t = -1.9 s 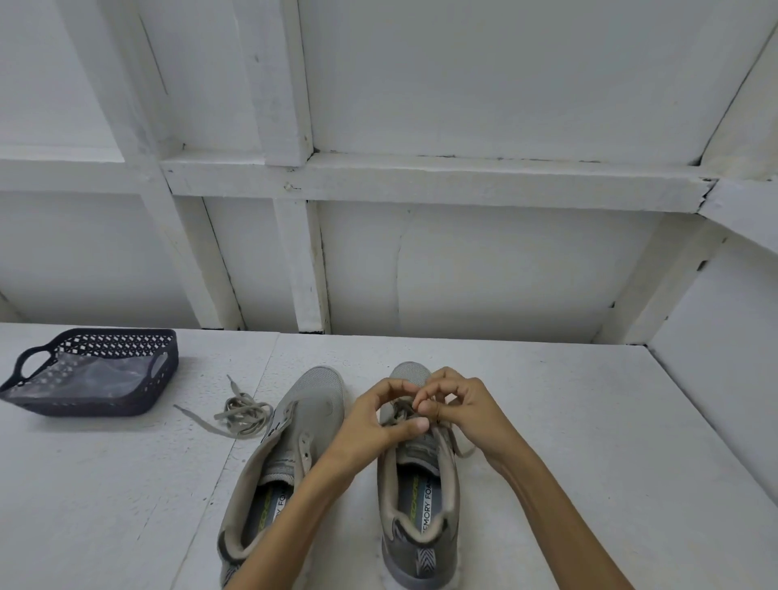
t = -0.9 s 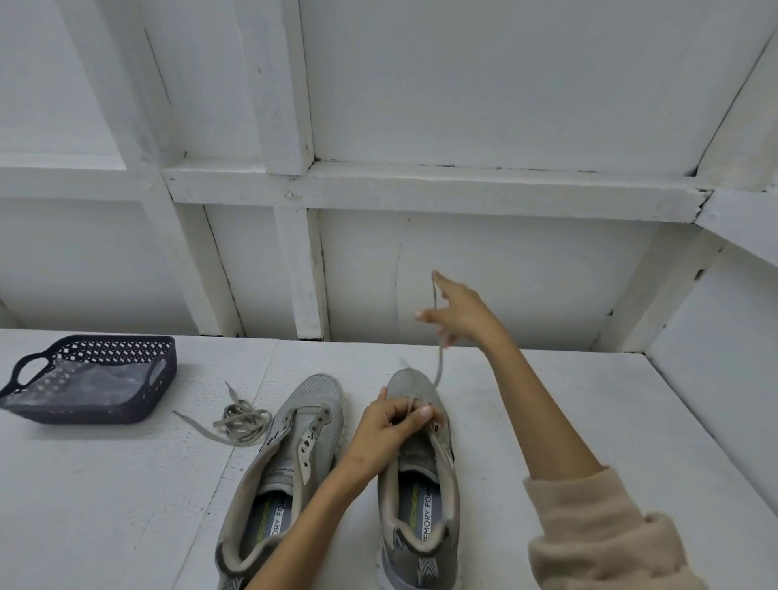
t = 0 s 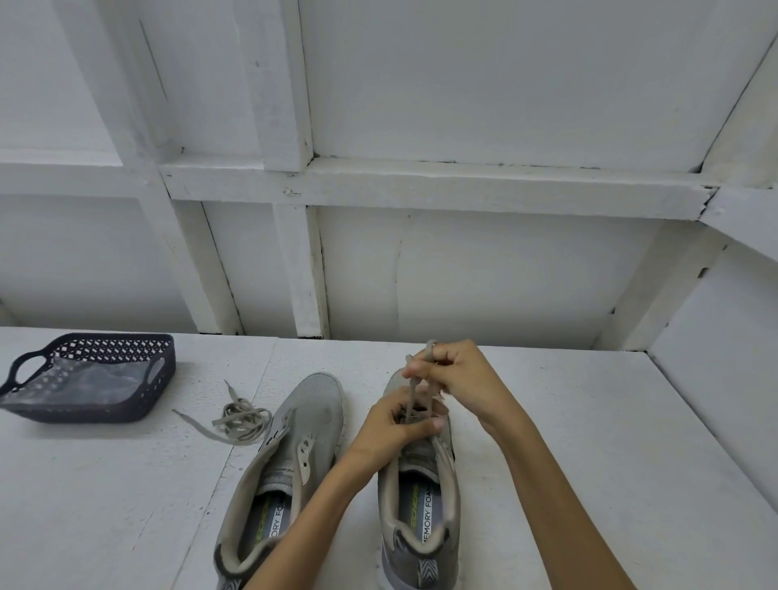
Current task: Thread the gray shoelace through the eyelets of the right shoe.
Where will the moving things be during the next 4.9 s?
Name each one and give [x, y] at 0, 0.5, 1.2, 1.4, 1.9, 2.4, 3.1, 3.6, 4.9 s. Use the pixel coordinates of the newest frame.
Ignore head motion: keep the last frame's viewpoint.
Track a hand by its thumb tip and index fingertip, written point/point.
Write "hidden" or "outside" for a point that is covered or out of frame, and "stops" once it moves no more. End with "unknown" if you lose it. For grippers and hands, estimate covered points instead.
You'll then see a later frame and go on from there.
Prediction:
gray shoelace: [416, 389] [413, 369] [408, 381] [410, 386] [411, 398] [412, 413] [415, 419] [414, 420] [416, 411]
left hand: [444, 422]/[443, 408] [444, 426]/[434, 404] [410, 354]/[411, 359] [407, 361]/[407, 362] [340, 314]/[344, 303] [343, 345]/[347, 322] [389, 424]/[393, 432] [385, 430]/[388, 435] [403, 431]/[407, 422]
right hand: [409, 363]/[403, 373] [407, 309]/[402, 320] [448, 347]/[471, 303] [465, 339]/[507, 308] [497, 307]/[501, 296] [455, 372]/[443, 365] [450, 438]/[447, 440] [442, 441]/[441, 440] [426, 430]/[413, 425]

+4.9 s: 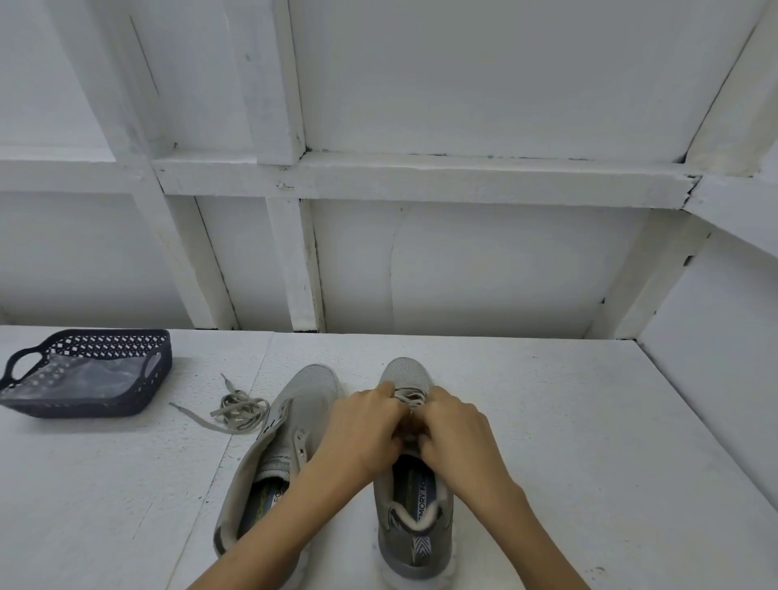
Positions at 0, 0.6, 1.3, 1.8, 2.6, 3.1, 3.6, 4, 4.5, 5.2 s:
gray shoelace: [410, 398] [405, 406] [405, 408] [398, 416] [400, 403] [404, 393] [399, 358] [399, 354] [397, 381] [402, 415]
left hand: [397, 417]/[402, 408] [406, 416]/[393, 389] [401, 424]/[399, 385] [388, 424]/[400, 397] [389, 422]/[398, 396] [432, 442]/[428, 421] [438, 430]/[428, 418] [435, 428]/[404, 405] [379, 279]/[385, 262] [364, 411]/[372, 412]
right hand: [420, 416]/[407, 411] [409, 415]/[402, 392] [405, 409]/[402, 407] [405, 426]/[390, 416] [388, 424]/[382, 412] [400, 364]/[399, 360] [399, 269]/[398, 268] [407, 233]/[409, 229] [440, 244]/[438, 242] [445, 429]/[438, 435]

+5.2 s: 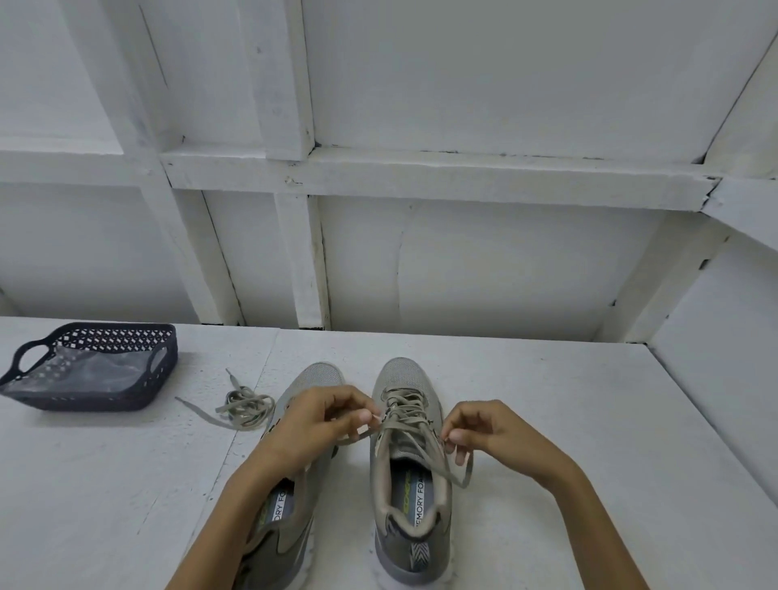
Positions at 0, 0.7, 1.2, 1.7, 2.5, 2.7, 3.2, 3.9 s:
left hand: [370, 413]/[378, 414] [369, 419]/[378, 421] [368, 429]/[380, 429] [380, 436]/[383, 430] [404, 453]/[401, 427] [398, 439]/[411, 421] [389, 429]/[396, 421] [421, 437]/[394, 402]
right hand: [452, 432]/[445, 438] [447, 430]/[442, 433] [442, 433]/[434, 435] [438, 441]/[438, 434] [421, 438]/[417, 421] [415, 442]/[404, 424] [417, 439]/[406, 435] [412, 434]/[406, 418]

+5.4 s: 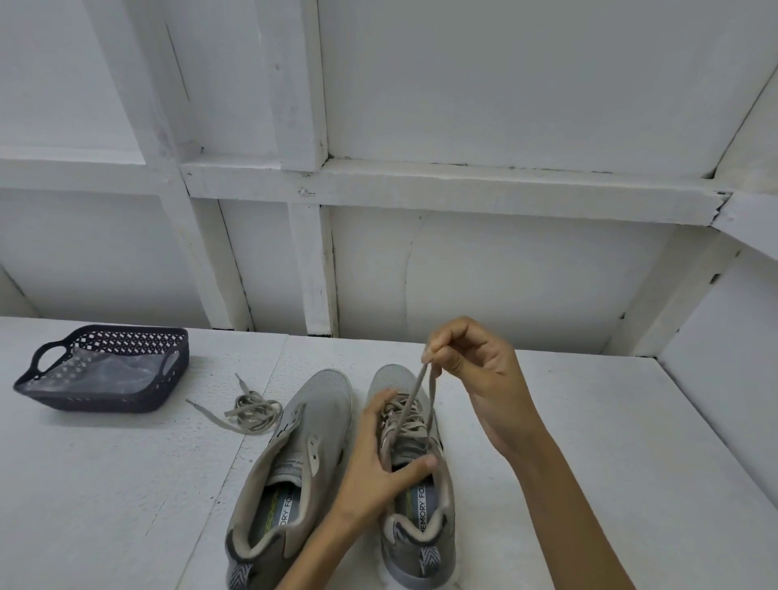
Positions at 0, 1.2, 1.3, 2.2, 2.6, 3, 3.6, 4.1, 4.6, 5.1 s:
gray shoelace: [410, 411] [409, 427] [410, 425] [411, 428] [410, 430] [410, 428] [409, 431] [411, 431] [410, 427] [414, 434]
left hand: [437, 454]/[398, 392] [384, 402]/[389, 398] [384, 402]/[387, 398] [387, 409]/[387, 421] [397, 402]/[391, 409] [387, 397]/[381, 408] [393, 406]/[392, 407] [392, 401]/[389, 409] [385, 395]/[384, 404] [399, 414]/[399, 409]
right hand: [429, 347]/[433, 350] [416, 402]/[415, 411] [417, 405]/[414, 412] [420, 408]/[424, 417] [412, 405]/[415, 405] [419, 400]/[416, 410] [408, 409]/[410, 414] [416, 407]/[415, 415] [426, 406]/[431, 412] [415, 410]/[414, 417]

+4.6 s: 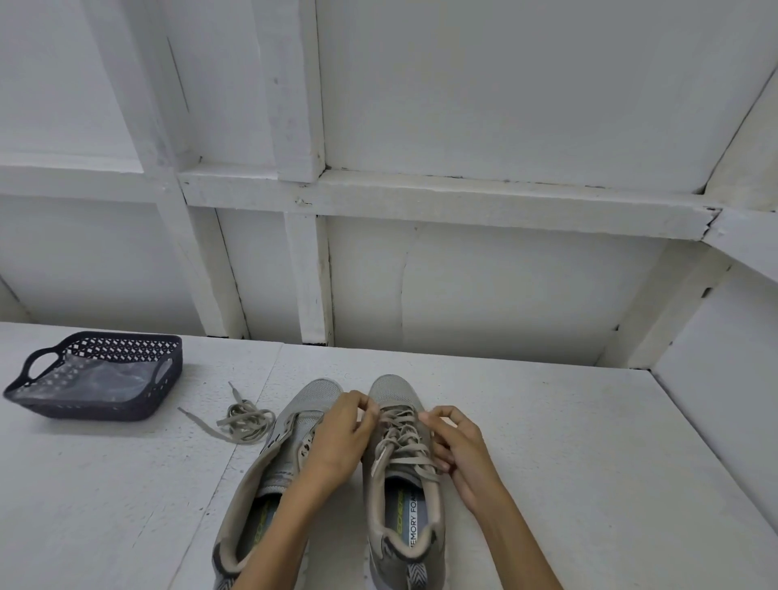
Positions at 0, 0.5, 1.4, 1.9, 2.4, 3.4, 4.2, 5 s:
left hand: [378, 406]/[377, 415] [392, 425]/[392, 420] [390, 420]/[384, 426] [390, 416]/[381, 421] [384, 420]/[381, 426] [378, 427]/[375, 438] [381, 423]/[379, 437] [399, 440]/[390, 444]
right hand: [419, 417]/[424, 424] [408, 422]/[407, 428] [420, 426]/[419, 428] [406, 413]/[418, 430] [407, 419]/[404, 429] [414, 425]/[422, 441] [422, 423]/[433, 444] [406, 435]/[407, 434]

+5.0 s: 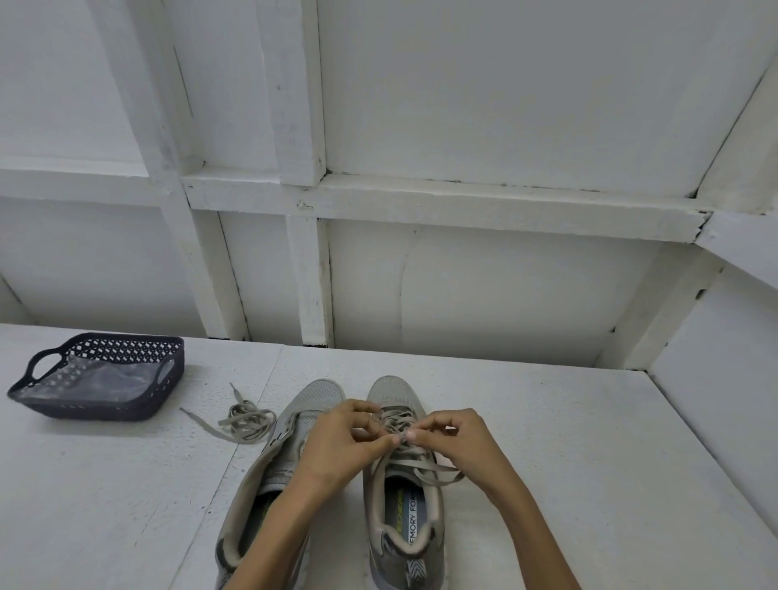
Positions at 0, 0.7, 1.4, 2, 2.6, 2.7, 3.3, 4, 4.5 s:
left hand: [399, 438]/[390, 442] [391, 434]/[384, 450] [372, 431]/[376, 444] [382, 443]/[381, 449] [385, 435]/[384, 447] [383, 435]/[382, 446] [382, 431]/[381, 441] [369, 417]/[372, 428] [369, 417]/[367, 431]
right hand: [406, 433]/[406, 432] [411, 430]/[414, 439] [422, 432]/[425, 449] [428, 430]/[426, 444] [429, 425]/[429, 440] [413, 420]/[415, 435] [425, 427]/[423, 438] [426, 433]/[425, 444] [427, 437]/[426, 446]

